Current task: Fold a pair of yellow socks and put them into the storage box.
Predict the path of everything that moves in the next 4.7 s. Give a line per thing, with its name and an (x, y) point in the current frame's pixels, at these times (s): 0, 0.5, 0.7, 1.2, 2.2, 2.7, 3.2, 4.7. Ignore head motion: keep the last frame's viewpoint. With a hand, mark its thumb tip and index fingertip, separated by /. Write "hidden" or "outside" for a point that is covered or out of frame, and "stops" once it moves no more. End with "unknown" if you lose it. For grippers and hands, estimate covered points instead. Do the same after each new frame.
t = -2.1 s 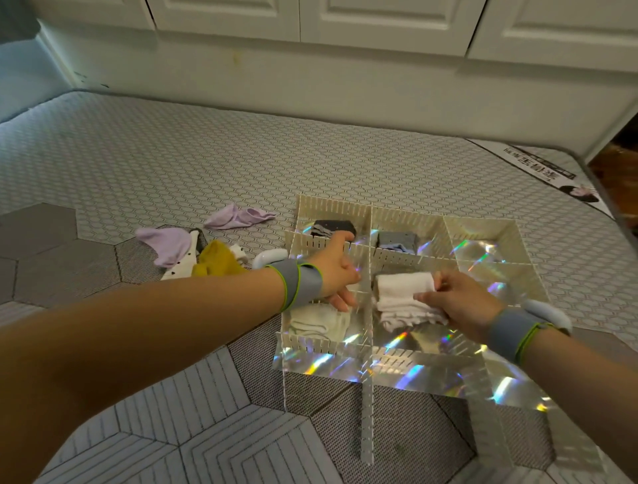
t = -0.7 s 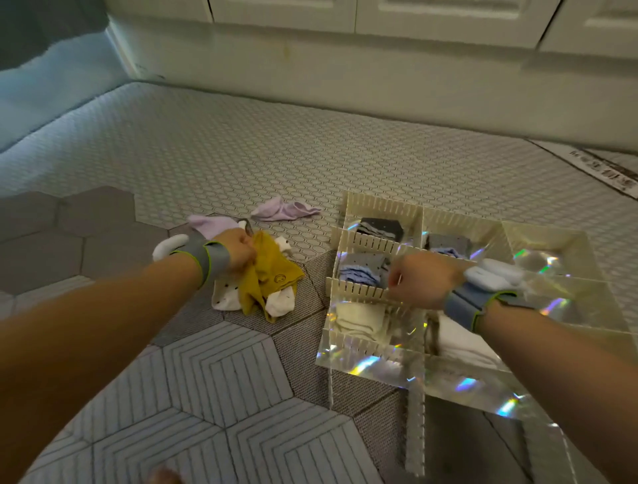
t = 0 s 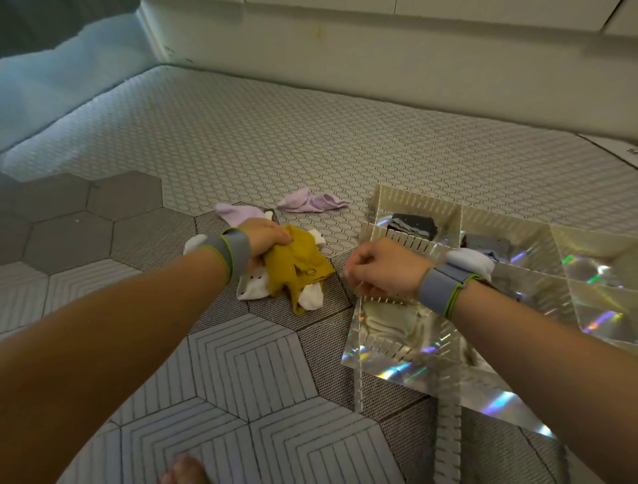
yellow smiley sock: (291, 261) (341, 247) (362, 276) (378, 277) (389, 268) (379, 288) (398, 287) (390, 248)
yellow smiley sock: (313, 269) (322, 262) (324, 259) (330, 254) (325, 231) (355, 267) (372, 263) (381, 246)
left hand: (295, 242)/(293, 238) (353, 215)/(354, 212) (355, 237)/(351, 249) (305, 249)/(322, 250) (336, 216)/(325, 206) (374, 233)/(373, 226) (379, 229)/(371, 197) (396, 199)/(379, 195)
right hand: (343, 272)/(344, 276) (362, 225)/(319, 263) (368, 238)/(345, 244) (369, 249)/(359, 249) (390, 223)/(374, 234) (387, 210)/(356, 216) (400, 210)/(369, 222) (399, 200)/(378, 202)

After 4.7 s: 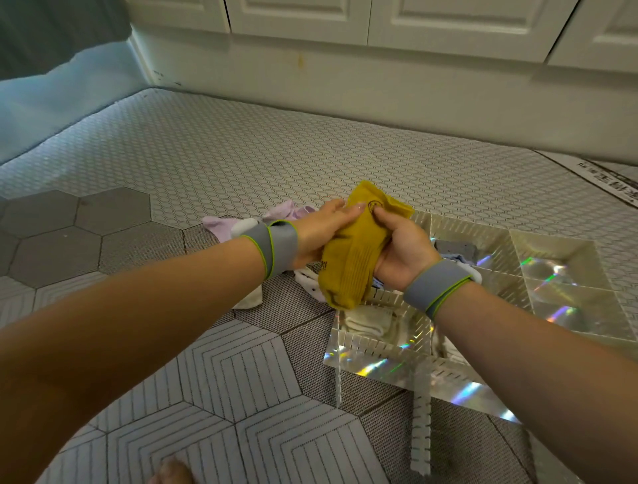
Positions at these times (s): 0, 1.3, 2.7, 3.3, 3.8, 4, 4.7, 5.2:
yellow smiley sock: (361, 250) (371, 244) (481, 259) (527, 250) (532, 266) (531, 269) (537, 258) (533, 252)
yellow smiley sock: (354, 250) (369, 239) (482, 251) (527, 246) (532, 266) (531, 269) (537, 258) (533, 252)
left hand: (366, 207)/(353, 205) (365, 239)/(360, 231) (454, 258)/(462, 241) (457, 254)/(458, 239) (390, 236)/(400, 230) (369, 224)/(379, 220) (318, 226)/(329, 223) (332, 228)/(342, 227)
right hand: (370, 208)/(350, 210) (364, 247)/(358, 220) (486, 259)/(481, 247) (543, 260)/(565, 253) (549, 257)/(550, 266) (548, 262)/(553, 271) (579, 258)/(554, 249) (540, 256)/(537, 238)

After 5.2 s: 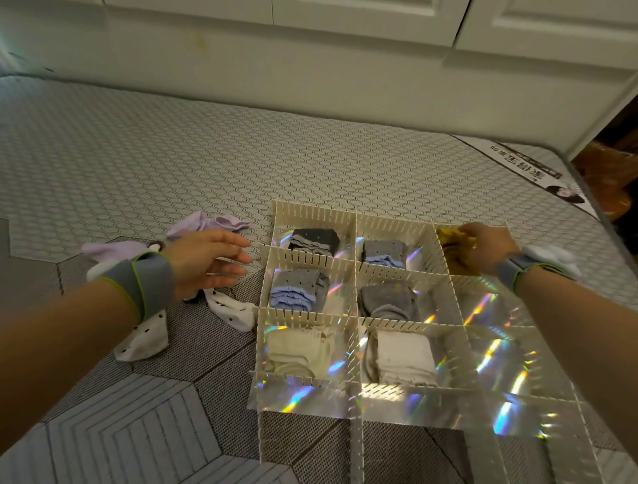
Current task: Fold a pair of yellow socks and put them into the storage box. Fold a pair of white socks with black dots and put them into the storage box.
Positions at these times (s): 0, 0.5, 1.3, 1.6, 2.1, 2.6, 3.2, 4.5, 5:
yellow smiley sock: (456, 247) (450, 252) (450, 260) (453, 263) (452, 247) (450, 252) (454, 269) stops
yellow smiley sock: (456, 247) (450, 252) (450, 260) (453, 263) (452, 247) (450, 252) (454, 269) stops
white sock with black dots: (229, 308) (229, 308) (229, 308) (229, 308) (229, 308) (229, 308) (219, 297) (191, 314) (206, 338)
left hand: (239, 249)/(252, 246) (250, 252)/(261, 250) (253, 254)/(265, 251) (254, 254)/(267, 251) (256, 256)/(269, 253) (249, 253)/(263, 250) (192, 268)/(200, 257) (206, 292)/(220, 282) (178, 302)/(195, 267)
right hand: (463, 249)/(459, 231) (454, 256)/(457, 251) (448, 259)/(449, 260) (458, 263)/(476, 262) (459, 261)/(466, 241) (452, 253)/(452, 267) (373, 222)/(370, 229) (166, 315)/(172, 259) (179, 345)/(190, 312)

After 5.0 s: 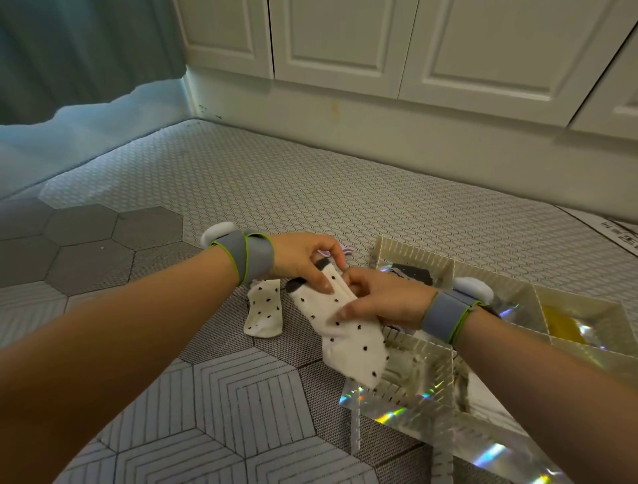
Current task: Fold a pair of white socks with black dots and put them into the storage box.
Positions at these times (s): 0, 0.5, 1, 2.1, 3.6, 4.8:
white sock with black dots: (341, 324) (351, 305) (365, 308) (383, 273) (374, 261) (402, 225)
white sock with black dots: (264, 306) (266, 300) (289, 280) (344, 244) (366, 264) (397, 228)
left hand: (330, 291)/(344, 268) (268, 287)/(275, 288) (290, 268)/(283, 262) (342, 217)/(348, 215) (384, 224)/(386, 218) (361, 249)/(375, 242)
right hand: (330, 320)/(334, 301) (350, 270)/(348, 267) (361, 266)/(354, 269) (395, 241)/(371, 237) (368, 238)/(366, 235) (387, 223)/(373, 227)

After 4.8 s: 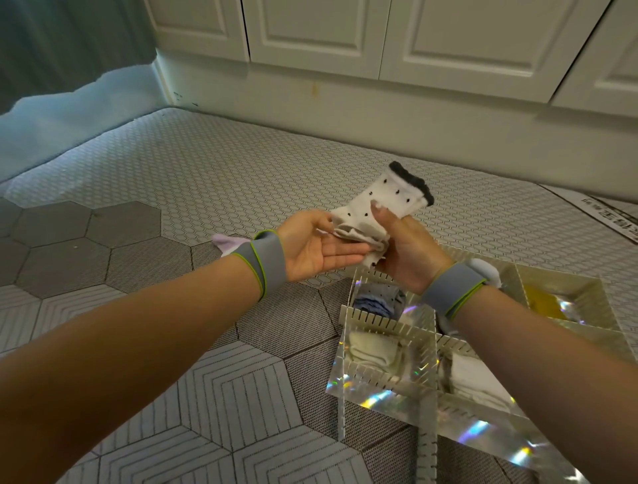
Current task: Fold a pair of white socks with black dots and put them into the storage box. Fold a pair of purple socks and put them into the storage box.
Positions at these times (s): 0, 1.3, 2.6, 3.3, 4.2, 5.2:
white sock with black dots: (377, 210) (409, 288) (569, 342) (562, 351) stops
white sock with black dots: (373, 214) (409, 288) (569, 342) (562, 351) stops
light purple sock: (302, 236) (302, 236) (302, 236) (302, 236) (302, 236) (326, 253)
left hand: (338, 237)/(353, 228) (402, 265)/(400, 265) (470, 308)/(474, 294) (376, 283)/(379, 274) (279, 262)/(281, 248) (321, 262)/(328, 255)
right hand: (363, 208)/(350, 214) (417, 265)/(397, 273) (602, 342)/(602, 347) (540, 307)/(558, 323) (320, 266)/(326, 272) (346, 233)/(308, 254)

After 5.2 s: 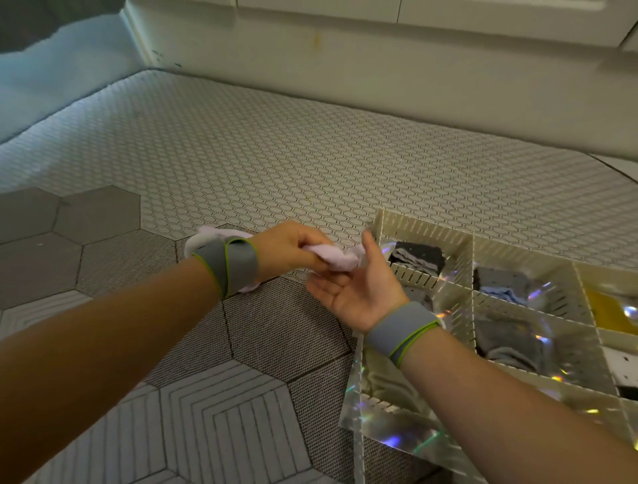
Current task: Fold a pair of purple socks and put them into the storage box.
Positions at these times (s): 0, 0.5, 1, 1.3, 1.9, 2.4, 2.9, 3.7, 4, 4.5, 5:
light purple sock: (337, 256) (362, 278) (353, 285) (360, 286) (482, 319) (592, 361) (501, 331) (482, 316) (484, 321) (498, 341) (520, 356)
light purple sock: (227, 234) (227, 234) (240, 249) (288, 268) (406, 307) (411, 297) (431, 345) (431, 320) (450, 316) (471, 328) (496, 345)
left hand: (330, 270)/(339, 260) (299, 331)/(324, 330) (254, 296)/(263, 273) (292, 252)/(299, 233) (379, 252)/(391, 303) (447, 291)/(445, 218) (490, 271)/(509, 267) (469, 249)/(486, 253) (492, 287)/(503, 265) (505, 279)/(519, 261) (481, 331)/(529, 335)
right hand: (362, 230)/(313, 257) (385, 232)/(355, 237) (362, 243)/(341, 248) (368, 245)/(339, 254) (495, 266)/(451, 267) (570, 328)/(545, 328) (511, 305)/(480, 276) (494, 288)/(509, 300) (487, 290)/(523, 309) (502, 349)/(472, 329) (595, 286)/(473, 296)

